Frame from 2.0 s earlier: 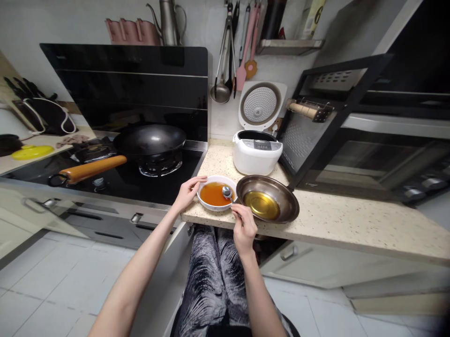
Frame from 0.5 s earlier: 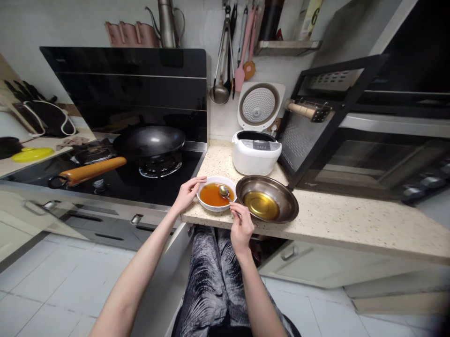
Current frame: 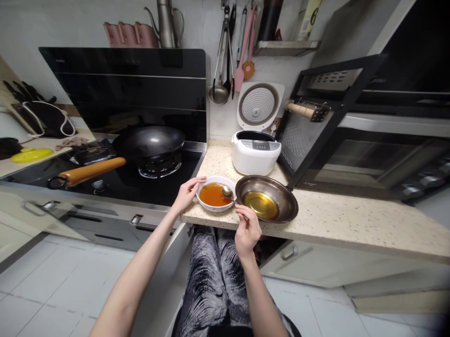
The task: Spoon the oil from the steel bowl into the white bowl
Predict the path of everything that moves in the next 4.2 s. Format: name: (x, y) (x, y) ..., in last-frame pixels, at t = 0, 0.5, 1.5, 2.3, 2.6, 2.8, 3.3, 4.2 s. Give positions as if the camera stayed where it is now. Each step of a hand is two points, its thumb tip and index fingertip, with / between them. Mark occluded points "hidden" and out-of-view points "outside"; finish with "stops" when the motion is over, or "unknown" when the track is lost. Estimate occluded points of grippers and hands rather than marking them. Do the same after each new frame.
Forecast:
metal spoon: (233, 199) (240, 199) (253, 201) (242, 199) (230, 200) stops
right hand: (242, 214)/(236, 212) (251, 215)/(246, 214) (256, 216)/(248, 209) (250, 216)/(245, 213) (235, 212)/(230, 209) stops

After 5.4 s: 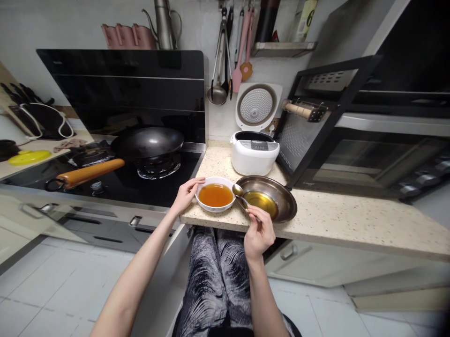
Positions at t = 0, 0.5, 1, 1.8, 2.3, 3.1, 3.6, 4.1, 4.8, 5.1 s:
metal spoon: (244, 198) (252, 201) (252, 203) (233, 200) (228, 200) (227, 199) (228, 201) (232, 201) (236, 202) (245, 200)
right hand: (253, 215)/(248, 212) (257, 213)/(252, 207) (255, 213)/(246, 207) (240, 217)/(234, 214) (233, 213)/(228, 211) (232, 210)/(226, 207) (236, 214)/(230, 211) (241, 215)/(235, 213) (245, 215)/(239, 213) (255, 215)/(251, 212)

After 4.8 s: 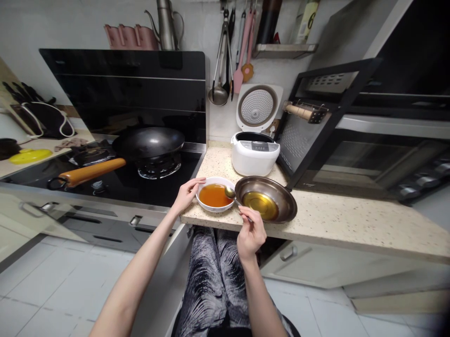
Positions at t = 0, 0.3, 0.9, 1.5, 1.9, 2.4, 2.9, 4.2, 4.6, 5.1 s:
metal spoon: (237, 202) (246, 201) (252, 202) (254, 204) (249, 200) (226, 201) (224, 201) (228, 201) (231, 201) (233, 200)
right hand: (245, 215)/(240, 213) (256, 215)/(251, 212) (257, 214)/(250, 207) (259, 220)/(246, 210) (259, 214)/(254, 211) (234, 212)/(227, 210) (233, 212)/(227, 210) (238, 214)/(232, 212) (239, 214)/(234, 212) (242, 213)/(236, 211)

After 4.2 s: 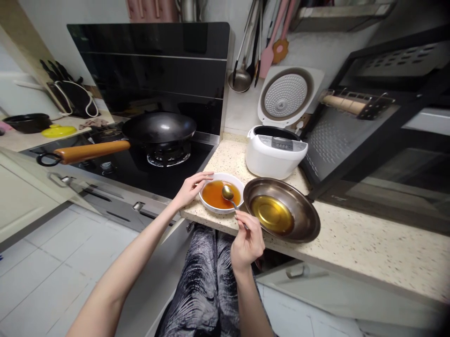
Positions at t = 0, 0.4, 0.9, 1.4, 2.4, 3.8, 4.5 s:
metal spoon: (233, 203) (235, 204) (239, 203) (265, 206) (266, 218) (268, 209) (234, 204)
right hand: (243, 221)/(235, 218) (243, 221)/(237, 218) (247, 221)/(240, 218) (272, 225)/(268, 221) (278, 226)/(273, 222) (278, 228)/(273, 225) (238, 216)/(230, 214)

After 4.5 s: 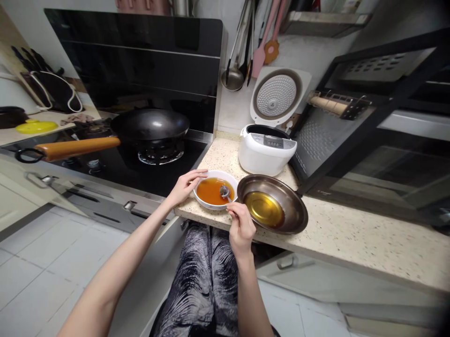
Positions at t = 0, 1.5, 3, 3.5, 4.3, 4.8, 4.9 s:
metal spoon: (229, 199) (235, 200) (265, 213) (257, 210) (229, 200) stops
right hand: (233, 211)/(225, 209) (246, 215)/(240, 214) (268, 219)/(265, 217) (265, 222)/(257, 216) (235, 215)/(227, 212) (232, 211)/(225, 210) (233, 211)/(225, 210)

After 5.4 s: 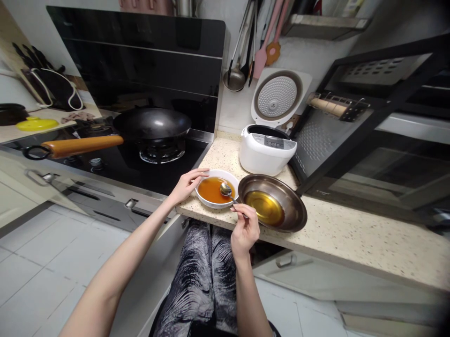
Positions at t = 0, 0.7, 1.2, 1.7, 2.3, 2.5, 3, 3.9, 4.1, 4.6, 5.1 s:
metal spoon: (233, 199) (245, 200) (265, 203) (260, 204) (251, 202) (238, 200) (230, 199) (231, 199) (233, 200) (244, 200) (262, 204)
right hand: (241, 212)/(235, 211) (257, 219)/(251, 217) (274, 221)/(270, 217) (272, 222)/(265, 214) (260, 225)/(256, 221) (246, 221)/(239, 216) (237, 215)/(229, 211) (240, 212)/(234, 211) (243, 214)/(237, 212) (258, 221)/(252, 218) (268, 220)/(263, 216)

